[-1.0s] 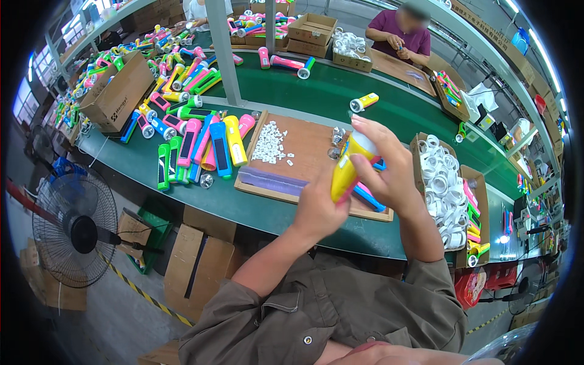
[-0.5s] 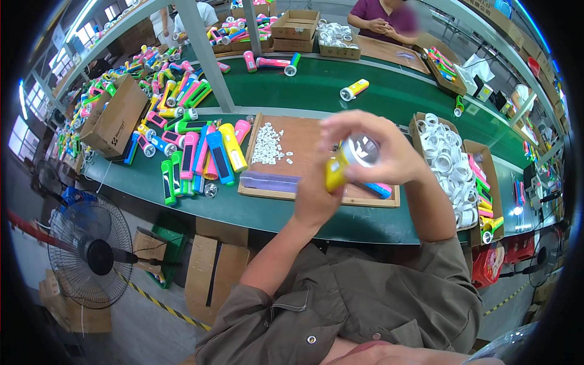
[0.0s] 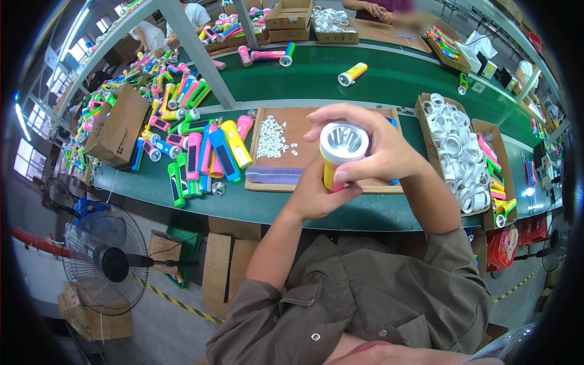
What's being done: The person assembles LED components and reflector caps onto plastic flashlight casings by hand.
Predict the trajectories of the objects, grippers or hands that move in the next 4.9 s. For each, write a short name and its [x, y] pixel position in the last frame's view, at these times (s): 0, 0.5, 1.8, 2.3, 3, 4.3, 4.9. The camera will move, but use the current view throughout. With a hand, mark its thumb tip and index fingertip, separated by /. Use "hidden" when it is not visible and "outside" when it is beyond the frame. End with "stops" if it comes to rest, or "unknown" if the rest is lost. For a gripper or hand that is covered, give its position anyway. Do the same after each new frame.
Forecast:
yellow and pink flashlight with white cap: [340, 157] [349, 158] [351, 151] [351, 156] [345, 160] [345, 158] [341, 161]
left hand: [355, 184]/[353, 155] [364, 178]/[360, 144] [359, 155]/[354, 136] [362, 163]/[358, 141] [365, 171]/[359, 151] [360, 167]/[357, 148] [361, 172]/[357, 152]
right hand: [336, 179]/[312, 117] [338, 192]/[325, 147] [362, 128]/[334, 128] [360, 159]/[327, 131] [345, 157]/[328, 142] [353, 152]/[324, 136] [353, 157]/[321, 138]

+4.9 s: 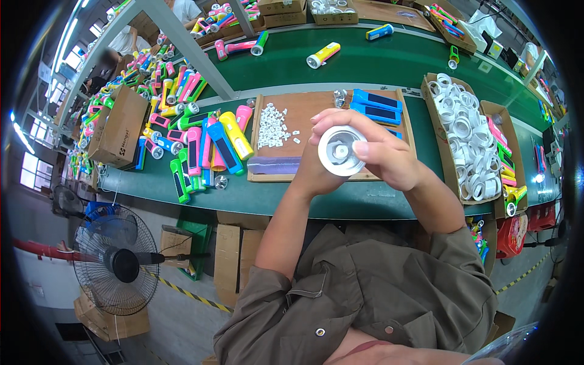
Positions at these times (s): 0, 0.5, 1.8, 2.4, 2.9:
yellow and pink flashlight with white cap: [342, 151] [348, 151] [355, 179] [337, 104] [337, 42]
left hand: [365, 162]/[360, 141] [366, 158]/[362, 141] [362, 195]/[348, 167] [298, 198]/[288, 186] [294, 203]/[291, 202]
right hand: [353, 149]/[318, 129] [348, 193]/[320, 129] [340, 163]/[339, 164] [340, 92]/[341, 78] [346, 99]/[341, 87]

